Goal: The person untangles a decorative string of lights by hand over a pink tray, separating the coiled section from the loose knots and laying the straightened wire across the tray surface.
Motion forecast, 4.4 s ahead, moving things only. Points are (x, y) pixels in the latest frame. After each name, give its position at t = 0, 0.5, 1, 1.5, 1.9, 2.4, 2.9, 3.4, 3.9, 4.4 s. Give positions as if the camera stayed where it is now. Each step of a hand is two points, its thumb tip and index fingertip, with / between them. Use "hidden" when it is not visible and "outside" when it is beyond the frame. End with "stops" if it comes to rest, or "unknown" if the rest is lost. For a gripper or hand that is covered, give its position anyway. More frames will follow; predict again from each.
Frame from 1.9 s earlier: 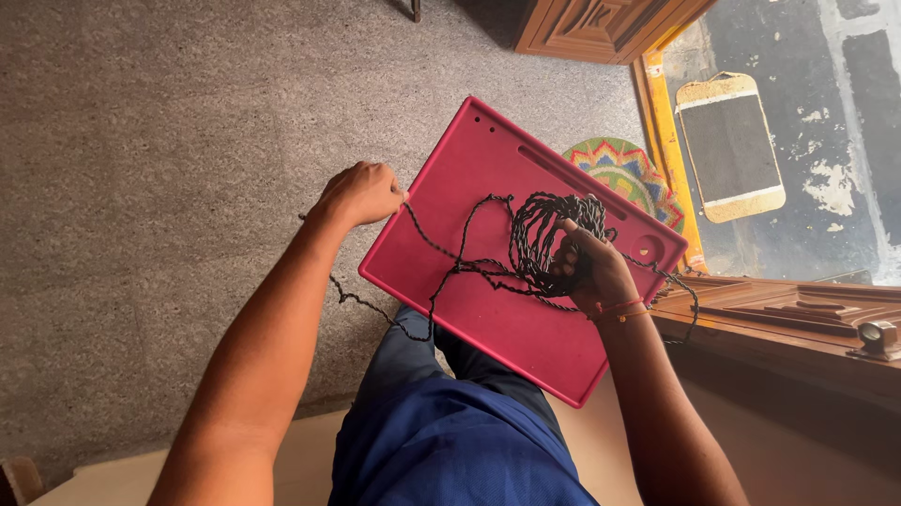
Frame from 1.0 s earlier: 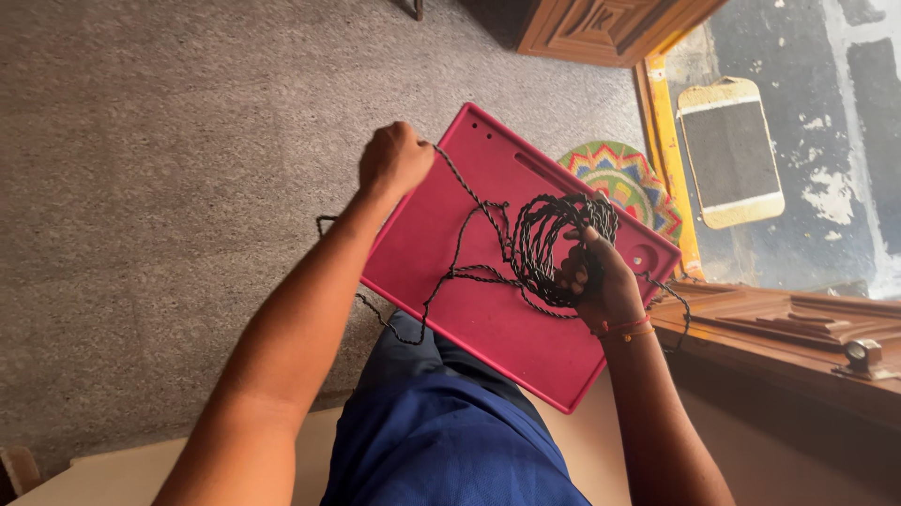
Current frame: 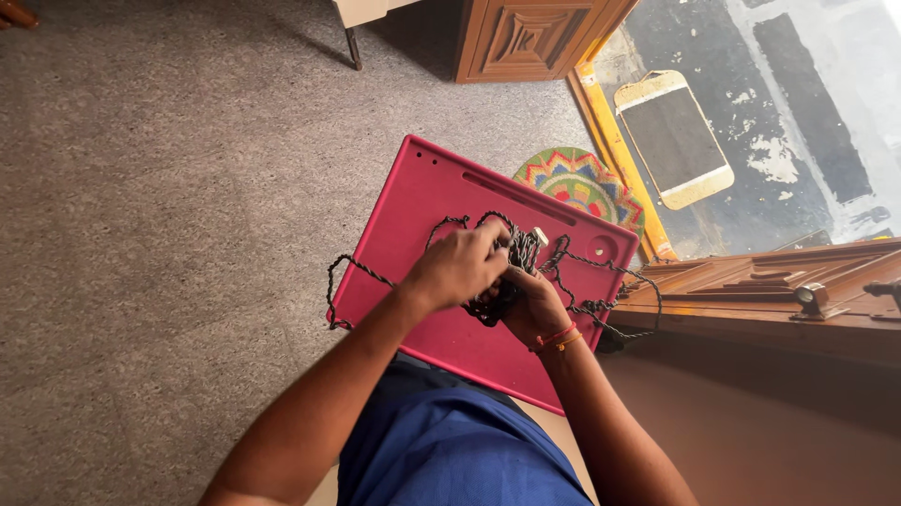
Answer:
black twisted string lights with white plug: (512, 261) (520, 260) (535, 246) (677, 218) (707, 222) (697, 248) (734, 237) (682, 265) (526, 297) (510, 234)
left hand: (502, 254)/(501, 239) (509, 285)/(513, 262) (457, 288)/(450, 273) (409, 273)/(404, 268) (405, 302)/(385, 292) (320, 253)/(334, 267) (288, 163)/(305, 196) (315, 223)/(307, 227) (354, 269)/(364, 240) (478, 258)/(475, 261)
right hand: (509, 262)/(496, 263) (530, 268)/(507, 252) (545, 241)/(535, 235) (705, 206)/(694, 206) (731, 238)/(724, 232) (726, 261)/(715, 255) (761, 245)/(746, 230) (664, 282)/(654, 278) (521, 356)/(526, 349) (475, 281)/(478, 272)

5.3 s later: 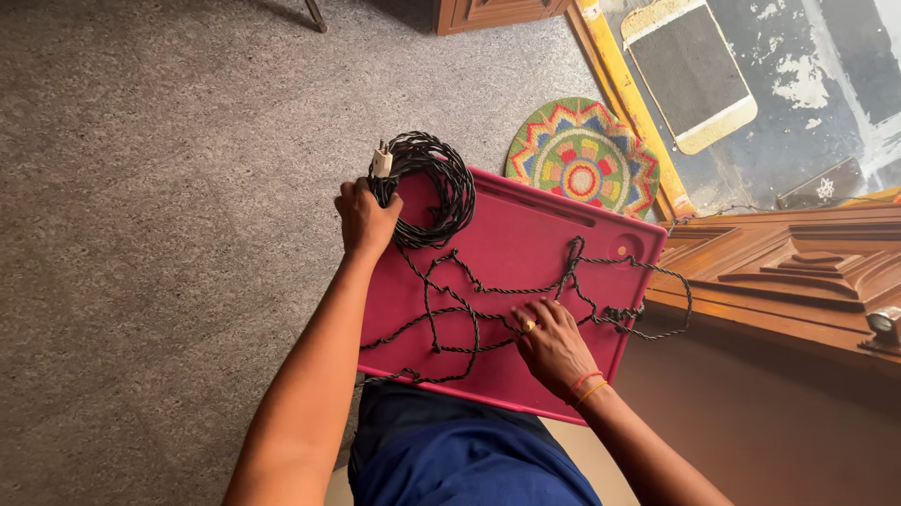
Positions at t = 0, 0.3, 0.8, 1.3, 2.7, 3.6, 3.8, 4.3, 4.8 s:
black twisted string lights with white plug: (434, 214) (438, 209) (433, 212) (430, 224) (448, 252) (441, 237) (434, 248) (445, 224) (439, 227)
left hand: (396, 197)/(371, 190) (397, 201)/(352, 189) (483, 339)/(473, 343) (372, 303)/(377, 309) (494, 328)/(483, 331) (440, 345)/(434, 327) (354, 329)/(331, 321) (391, 373)/(398, 367) (279, 367)/(282, 370)
right hand: (518, 337)/(515, 307) (524, 341)/(522, 329) (508, 329)/(512, 322) (519, 366)/(531, 361) (512, 387)/(512, 386) (481, 405)/(498, 404) (480, 405)/(496, 404) (468, 397)/(481, 396) (472, 413)/(483, 411)

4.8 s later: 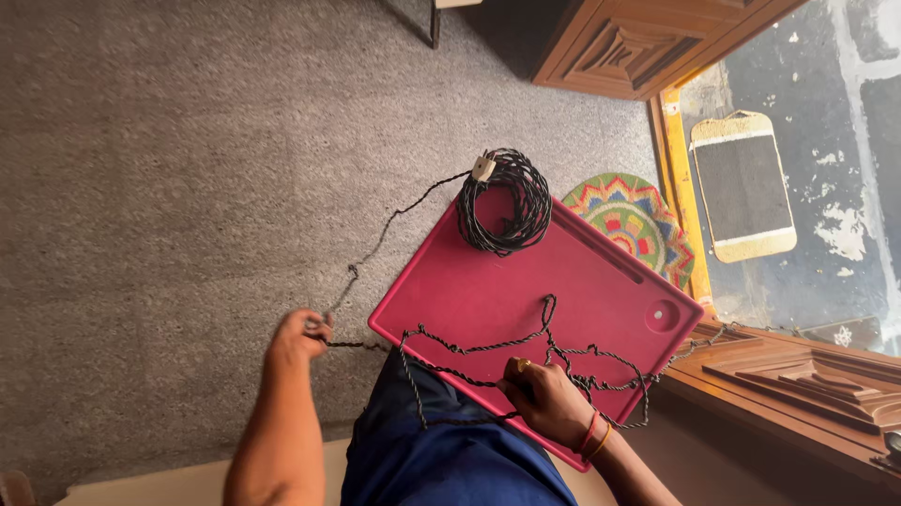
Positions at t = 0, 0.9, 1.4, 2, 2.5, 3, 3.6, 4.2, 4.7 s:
black twisted string lights with white plug: (508, 222) (500, 227) (497, 223) (498, 224) (498, 228) (506, 228) (503, 226) (528, 215) (521, 210)
left hand: (315, 309)/(316, 314) (329, 318)/(338, 320) (407, 416)/(419, 404) (399, 373)/(403, 354) (465, 337)/(457, 319) (429, 375)/(433, 363) (495, 300)/(494, 305) (543, 168)/(536, 179) (531, 169)/(531, 188)
right hand: (503, 383)/(513, 386) (490, 348)/(499, 352) (480, 302)/(464, 305) (463, 331)/(451, 327) (507, 338)/(505, 327) (573, 319)/(565, 314) (578, 280)/(574, 274) (574, 268)/(577, 252) (440, 276)/(456, 255)

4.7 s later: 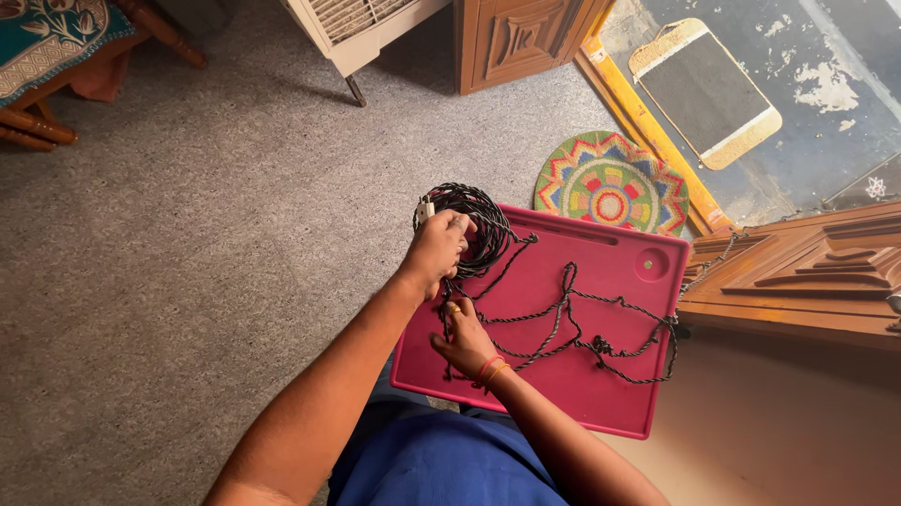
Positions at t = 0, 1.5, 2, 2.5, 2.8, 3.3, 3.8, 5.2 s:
left hand: (464, 216)/(472, 232) (407, 191)/(401, 199) (402, 280)/(380, 270) (449, 313)/(458, 321) (444, 308)/(452, 316) (456, 319)/(451, 312) (532, 350)/(535, 324) (562, 357)/(551, 349)
right hand: (432, 337)/(440, 310) (502, 323)/(490, 300) (477, 351)/(468, 330) (481, 348)/(486, 330) (529, 329)/(538, 320) (656, 335)/(642, 298) (686, 453)/(660, 451) (569, 391)/(579, 369)

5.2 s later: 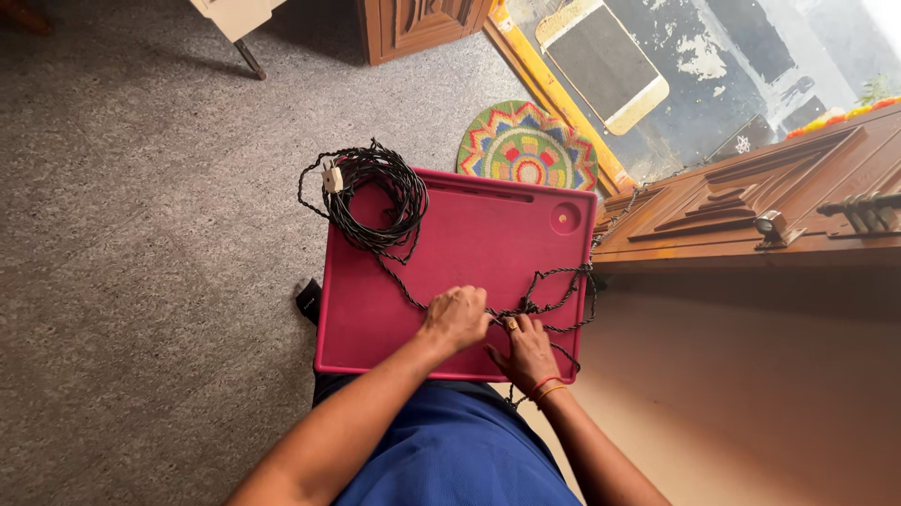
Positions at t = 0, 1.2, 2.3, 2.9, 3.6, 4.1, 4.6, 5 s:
left hand: (487, 311)/(477, 305) (474, 333)/(484, 322) (494, 329)/(490, 326) (490, 332)/(486, 328) (498, 335)/(496, 333) (502, 364)/(491, 354) (500, 342)/(494, 344) (502, 333)/(502, 339)
right hand: (497, 342)/(505, 320) (636, 349)/(623, 355) (504, 382)/(510, 388) (468, 364)/(489, 351) (512, 404)/(522, 404) (554, 405)/(559, 417) (609, 385)/(604, 381) (620, 370)/(613, 380)

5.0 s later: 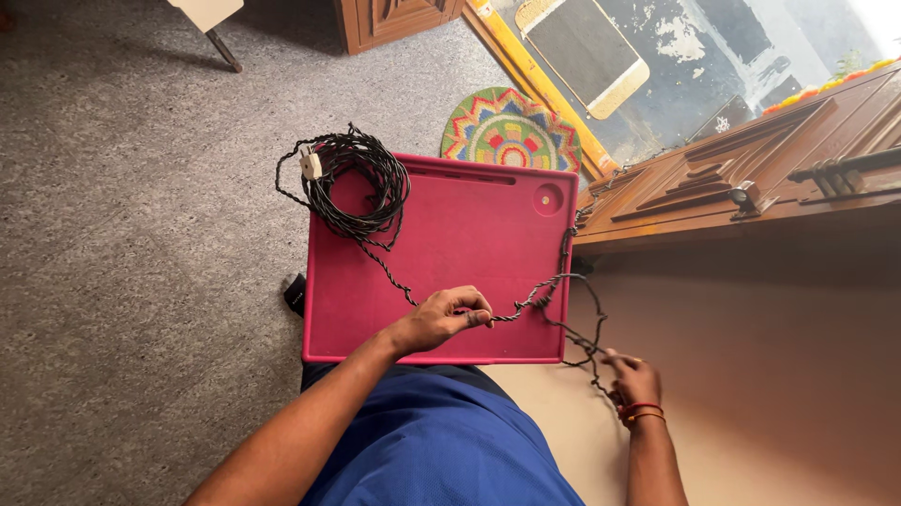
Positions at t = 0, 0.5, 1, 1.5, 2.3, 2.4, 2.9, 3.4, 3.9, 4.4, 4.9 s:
black twisted string lights with white plug: (366, 212) (367, 217) (366, 218) (361, 213) (357, 214) (358, 219) (371, 217) (391, 212) (385, 204) (362, 204) (355, 200)
left hand: (489, 317)/(490, 323) (478, 310)/(484, 316) (410, 274)/(417, 293) (298, 246)/(311, 260) (507, 272)/(500, 280) (530, 272)/(521, 281) (566, 256)/(556, 262) (430, 107)/(427, 114) (430, 143)/(418, 149) (465, 196)/(453, 199) (492, 233)/(479, 226)
right hand: (609, 349)/(603, 360) (662, 348)/(667, 355) (684, 345)/(682, 351) (718, 331)/(730, 340) (603, 353)/(620, 352) (598, 358)/(617, 355) (569, 357)/(586, 357) (574, 342)/(594, 354) (566, 324)/(582, 336) (456, 321)/(468, 325) (408, 307)/(419, 273)

